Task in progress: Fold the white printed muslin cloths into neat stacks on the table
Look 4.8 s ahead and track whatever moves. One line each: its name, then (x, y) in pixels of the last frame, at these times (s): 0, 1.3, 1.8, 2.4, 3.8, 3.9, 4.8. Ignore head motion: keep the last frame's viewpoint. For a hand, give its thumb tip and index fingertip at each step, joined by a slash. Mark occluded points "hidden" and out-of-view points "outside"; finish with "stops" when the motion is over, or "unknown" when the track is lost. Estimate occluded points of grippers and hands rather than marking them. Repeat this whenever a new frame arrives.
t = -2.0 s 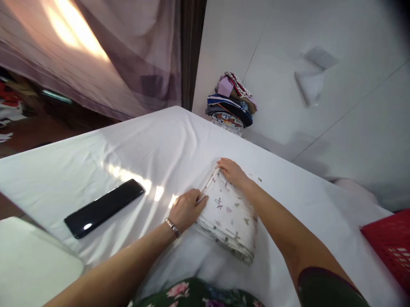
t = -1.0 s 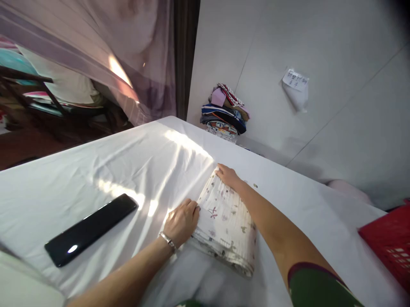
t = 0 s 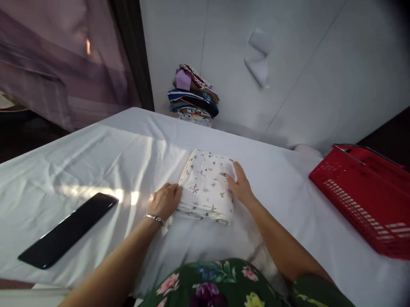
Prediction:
folded white printed muslin cloth: (207, 185) (217, 186) stops
left hand: (180, 188)/(180, 191) (196, 196)/(191, 185) (195, 196)/(190, 186) (195, 196)/(191, 185) (209, 206)/(208, 204) (208, 204)/(208, 204) (211, 216)/(212, 205)
right hand: (226, 176)/(230, 164) (243, 218)/(249, 196) (244, 218)/(245, 196) (244, 214)/(243, 194) (240, 213)/(241, 193) (240, 212)/(240, 192) (243, 216)/(240, 195)

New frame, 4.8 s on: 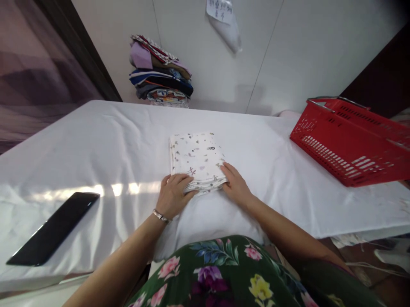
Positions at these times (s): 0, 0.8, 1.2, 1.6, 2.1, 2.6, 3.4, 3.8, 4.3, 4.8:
folded white printed muslin cloth: (196, 160) (195, 163) (194, 163) (194, 163) (199, 165) (198, 162) (195, 103) (200, 136) (203, 159) (204, 165)
left hand: (195, 189)/(195, 180) (192, 182)/(193, 175) (192, 178)/(188, 166) (192, 155)/(186, 147) (177, 143)/(166, 142) (178, 137)/(173, 144) unknown
right hand: (227, 182)/(221, 165) (228, 179)/(219, 163) (209, 179)/(209, 165) (201, 148)/(205, 138) (211, 135)/(218, 132) (204, 128)/(207, 123) (225, 82)/(226, 58) (233, 156)/(226, 151) (237, 180)/(226, 176) (186, 137)/(187, 139)

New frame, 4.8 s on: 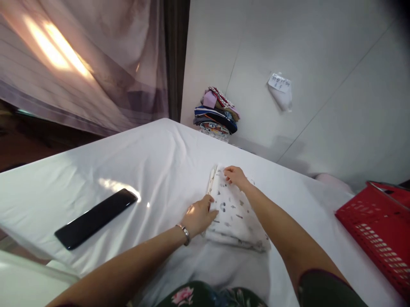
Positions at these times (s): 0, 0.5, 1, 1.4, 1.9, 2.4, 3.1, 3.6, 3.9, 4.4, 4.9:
folded white printed muslin cloth: (234, 211) (230, 213) (232, 212) (232, 213) (232, 214) (231, 212) (230, 205) (231, 203) (231, 203) (232, 203) (234, 201)
left hand: (216, 212)/(214, 204) (213, 219)/(217, 207) (215, 220)/(219, 208) (214, 221)/(218, 209) (215, 223)/(220, 212) (208, 228)/(215, 222) (206, 220)/(209, 216) (231, 197)/(229, 185) (226, 204)/(223, 190) (220, 184)/(211, 180) (222, 178)/(213, 175)
right hand: (225, 173)/(224, 174) (213, 171)/(218, 174) (220, 170)/(219, 171) (214, 172)/(217, 174) (217, 174)/(217, 175) (214, 176)/(213, 175) (209, 177)/(209, 172) (211, 195)/(209, 182) (239, 198)/(240, 187) (256, 191)/(259, 188) (253, 184)/(257, 180)

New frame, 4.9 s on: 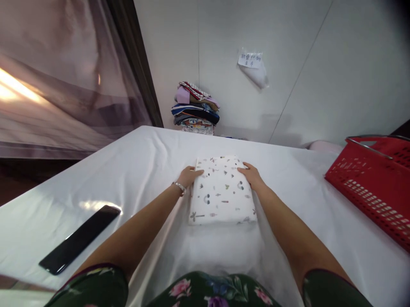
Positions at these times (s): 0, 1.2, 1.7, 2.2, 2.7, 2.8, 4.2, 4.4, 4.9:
folded white printed muslin cloth: (222, 189) (227, 192) (230, 193) (228, 194) (228, 190) (227, 190) (231, 189) (230, 191) (226, 192)
left hand: (204, 171)/(197, 171) (205, 194)/(202, 194) (205, 171)/(203, 179) (203, 165)/(202, 173) (200, 166)/(200, 171) (200, 166)/(199, 170) (222, 180)/(219, 171) (223, 181)/(220, 172) (220, 202)/(221, 191)
right hand: (237, 169)/(242, 164) (251, 199)/(249, 188) unknown

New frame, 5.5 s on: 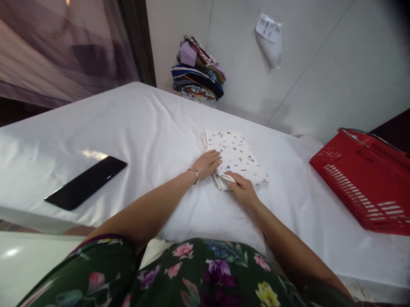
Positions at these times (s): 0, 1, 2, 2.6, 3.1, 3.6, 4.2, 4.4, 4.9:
folded white printed muslin cloth: (233, 159) (235, 161) (234, 161) (234, 160) (237, 161) (229, 165) (230, 167) (233, 165) (239, 159)
left hand: (220, 162)/(222, 160) (202, 152)/(201, 154) (201, 137)/(200, 139) (202, 133)/(200, 136) (217, 145)/(212, 136) (216, 141)/(212, 136) (207, 140)/(200, 141) (208, 142)/(201, 142) (209, 135)/(208, 132)
right hand: (229, 183)/(224, 174) (233, 191)/(222, 180) (234, 195)/(220, 185) (234, 195)/(219, 186) (231, 196)/(221, 181) (236, 151)/(235, 145) (232, 133)/(232, 135) (235, 128)/(235, 123) (249, 128)/(245, 110)

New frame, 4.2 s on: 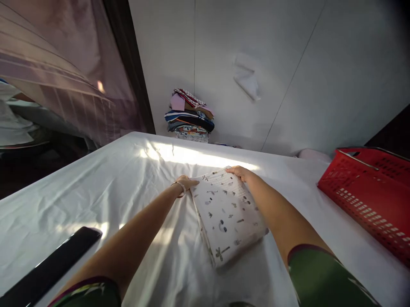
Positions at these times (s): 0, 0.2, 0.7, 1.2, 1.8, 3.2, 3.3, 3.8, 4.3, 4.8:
folded white printed muslin cloth: (226, 212) (228, 211) (228, 214) (224, 181) (214, 197) (212, 198) (213, 198) (213, 200) (209, 202) (209, 201)
left hand: (199, 182)/(191, 185) (199, 185)/(192, 186) (195, 185)/(197, 177) (198, 155)/(197, 142) (185, 232)/(201, 222) (205, 223)/(202, 225) (204, 220)/(201, 223) (202, 228)/(198, 232) (197, 196)/(191, 199) (196, 189)/(192, 193)
right hand: (224, 171)/(226, 171) (225, 167)/(226, 159) (234, 174)/(228, 153) (251, 147)/(249, 126) (248, 221)/(235, 212) (230, 223)/(225, 218) (230, 221)/(225, 218) (236, 226)/(229, 224) (232, 229)/(224, 228) (224, 230)/(219, 232)

